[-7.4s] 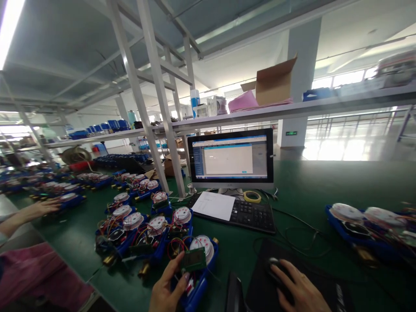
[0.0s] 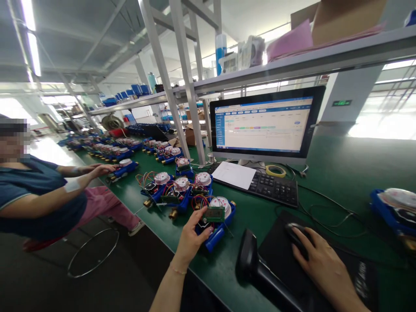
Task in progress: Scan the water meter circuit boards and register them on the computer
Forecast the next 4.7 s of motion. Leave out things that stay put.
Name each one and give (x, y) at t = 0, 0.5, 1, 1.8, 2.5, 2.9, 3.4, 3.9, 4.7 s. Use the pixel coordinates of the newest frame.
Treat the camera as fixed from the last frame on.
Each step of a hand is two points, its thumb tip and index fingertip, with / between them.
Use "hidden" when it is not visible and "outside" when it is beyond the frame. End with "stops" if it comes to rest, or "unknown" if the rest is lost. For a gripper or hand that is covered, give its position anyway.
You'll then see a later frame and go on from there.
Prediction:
left hand: (211, 227)/(207, 207) (213, 230)/(209, 211) (215, 232)/(213, 213) stops

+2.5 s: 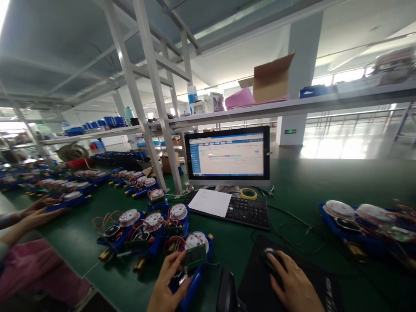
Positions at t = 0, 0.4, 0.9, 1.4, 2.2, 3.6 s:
right hand: (275, 273)/(269, 254) (275, 273)/(269, 254) (273, 273)/(269, 254) (272, 273)/(268, 254) (273, 273)/(269, 254) (277, 282)/(266, 261)

